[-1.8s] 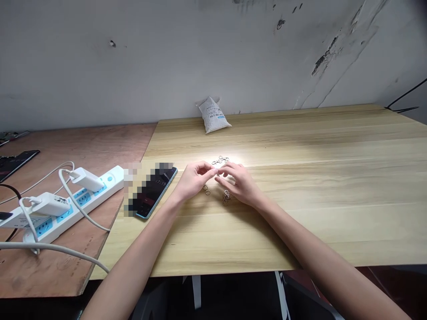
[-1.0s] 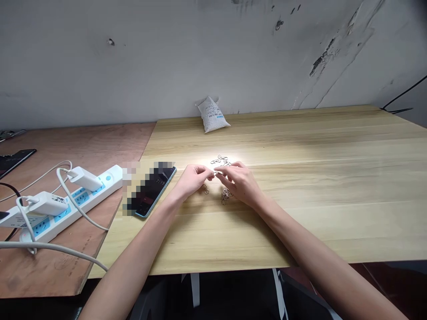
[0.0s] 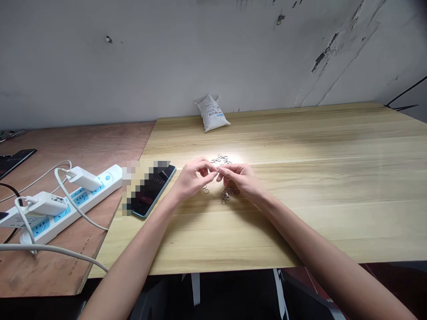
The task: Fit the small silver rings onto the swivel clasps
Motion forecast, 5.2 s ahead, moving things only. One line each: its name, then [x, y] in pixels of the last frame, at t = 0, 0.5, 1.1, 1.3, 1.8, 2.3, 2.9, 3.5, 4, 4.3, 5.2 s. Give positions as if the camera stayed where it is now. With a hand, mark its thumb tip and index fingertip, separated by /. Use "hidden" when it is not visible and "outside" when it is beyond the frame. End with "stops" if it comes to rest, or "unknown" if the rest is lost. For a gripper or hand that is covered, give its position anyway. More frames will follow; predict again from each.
silver swivel clasp: [219, 170] [219, 168] [219, 168] [219, 168] [217, 169] [216, 171] [217, 172] [212, 179] [216, 170] [216, 170] [221, 186]
small silver ring: hidden hidden hidden hidden hidden hidden hidden hidden [214, 171] [214, 170] [205, 188]
left hand: [217, 173]/[219, 174] [220, 173]/[220, 175] [218, 170]/[218, 172] [218, 170]/[218, 173] [214, 168]/[214, 171] [214, 170]/[214, 171] [212, 168]/[212, 169] [218, 178]/[214, 181] [214, 174]/[215, 176] [213, 172]/[213, 175] [200, 180]/[200, 183]
right hand: [220, 169]/[216, 176] [221, 167]/[215, 171] [219, 168]/[216, 170] [220, 167]/[214, 168] [219, 171]/[216, 168] [219, 171]/[218, 172] [220, 175]/[220, 168] [219, 180]/[210, 188] [223, 177]/[215, 172] [220, 174]/[215, 169] [221, 185]/[220, 184]

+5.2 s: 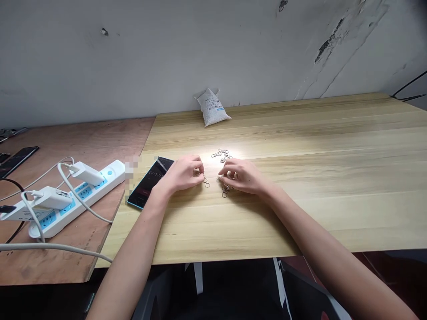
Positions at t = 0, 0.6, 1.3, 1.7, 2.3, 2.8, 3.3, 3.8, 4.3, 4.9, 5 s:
silver swivel clasp: [225, 160] [223, 161] [212, 160] [213, 162] [216, 164] [218, 161] [216, 162] stops
left hand: [201, 174]/[201, 176] [209, 175]/[211, 178] [211, 161]/[214, 163] [213, 162]/[215, 164] [215, 164]/[214, 165] [213, 164]/[215, 164] [216, 163]/[218, 164] [217, 164]/[218, 166] [213, 163]/[214, 165] [209, 163]/[210, 166] [210, 164]/[210, 167]
right hand: [221, 178]/[220, 177] [224, 161]/[224, 163] [212, 168]/[212, 164] [216, 164]/[216, 168] [217, 161]/[219, 170] [218, 159]/[221, 168] [217, 162]/[216, 165] [217, 165]/[214, 167] [217, 162]/[217, 160] [222, 160]/[222, 157] [216, 166]/[217, 162]

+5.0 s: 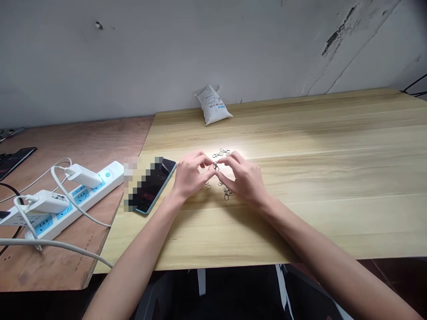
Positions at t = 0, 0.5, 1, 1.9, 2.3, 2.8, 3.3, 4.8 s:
silver swivel clasp: [216, 166] [217, 169] [223, 175] stops
small silver ring: [214, 164] [213, 167] [205, 177] stops
left hand: [212, 166]/[212, 169] [211, 165]/[211, 168] [199, 172]/[198, 175] [219, 170]/[220, 170] [219, 168]/[221, 171] [220, 167]/[221, 172] [220, 168]/[220, 172] [213, 161]/[212, 165]
right hand: [219, 168]/[219, 164] [221, 171]/[221, 174] [231, 168]/[230, 170] [228, 166]/[228, 169] [224, 167]/[225, 170] [224, 167]/[224, 170] [222, 168]/[221, 170] [227, 164]/[222, 165]

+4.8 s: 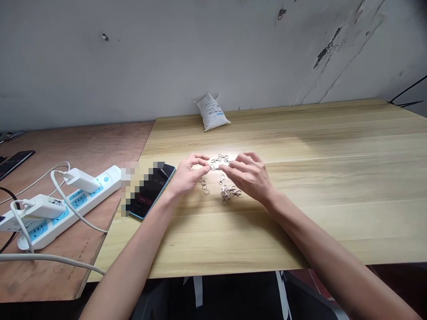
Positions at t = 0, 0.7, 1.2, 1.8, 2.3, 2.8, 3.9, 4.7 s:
silver swivel clasp: [216, 168] [218, 175] [217, 176] [218, 185] [215, 190] stops
silver swivel clasp: [216, 160] [216, 160] [216, 160] [216, 160] [217, 160] [226, 161] [222, 168] [219, 168]
small silver ring: [211, 168] [215, 174] [214, 176] [204, 183] [204, 184] hidden hidden hidden
left hand: [211, 167]/[210, 171] [213, 173]/[213, 175] [213, 175]/[214, 178] [201, 178]/[200, 180] [220, 160]/[221, 159] [225, 162]/[226, 160] [220, 170]/[222, 169] [215, 166]/[217, 166]
right hand: [225, 170]/[220, 171] [219, 176]/[217, 175] [220, 177]/[218, 178] [219, 182]/[219, 183] [224, 171]/[229, 178] [226, 165]/[223, 157] [224, 169]/[220, 171] [221, 170]/[220, 166]

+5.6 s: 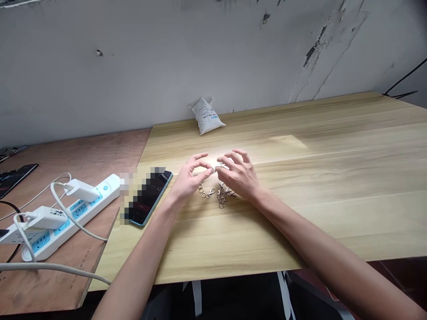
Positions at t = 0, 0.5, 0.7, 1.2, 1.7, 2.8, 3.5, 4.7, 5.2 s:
silver swivel clasp: [216, 170] [219, 181] [219, 181] [219, 181] hidden hidden hidden hidden hidden
silver swivel clasp: hidden [221, 161] [221, 161] [223, 168] [214, 169] [214, 172] [213, 173] [219, 180] [222, 177]
small silver ring: [213, 171] [203, 183] hidden hidden hidden hidden hidden hidden hidden
left hand: [212, 170]/[212, 172] [200, 180]/[202, 182] [200, 179]/[203, 182] [205, 177]/[207, 179] [214, 174]/[216, 172] [213, 174]/[214, 173] [211, 174]/[211, 178] [215, 178]/[219, 179] [216, 181]/[222, 181]
right hand: [221, 168]/[217, 172] [225, 173]/[221, 175] [226, 165]/[221, 161] [226, 165]/[225, 168] [216, 169]/[216, 172] [214, 172]/[212, 175] [216, 174]/[214, 175] [218, 177]/[223, 186] [219, 179]/[229, 188]

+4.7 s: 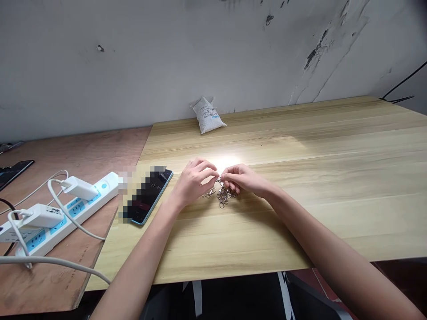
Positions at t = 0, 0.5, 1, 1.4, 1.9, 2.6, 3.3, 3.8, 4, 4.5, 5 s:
small silver ring: hidden hidden hidden [216, 177] [215, 176] [211, 177] [204, 176] hidden hidden hidden hidden
left hand: [216, 178]/[220, 178] [217, 180]/[223, 181] [216, 177]/[218, 179] [214, 173]/[215, 174] [213, 173]/[213, 174] [211, 176]/[213, 178] [199, 179]/[201, 182] [206, 180]/[212, 177] [208, 180]/[212, 181] [214, 184]/[217, 179] [216, 175]/[217, 172]
right hand: [219, 176]/[224, 185] [220, 179]/[230, 187] [223, 172]/[217, 174] [218, 176]/[217, 181] [219, 172]/[219, 177] [219, 176]/[212, 179] [220, 191]/[213, 192] [228, 175]/[220, 172] [230, 172]/[225, 172] [230, 174]/[229, 176] [221, 171]/[225, 176]

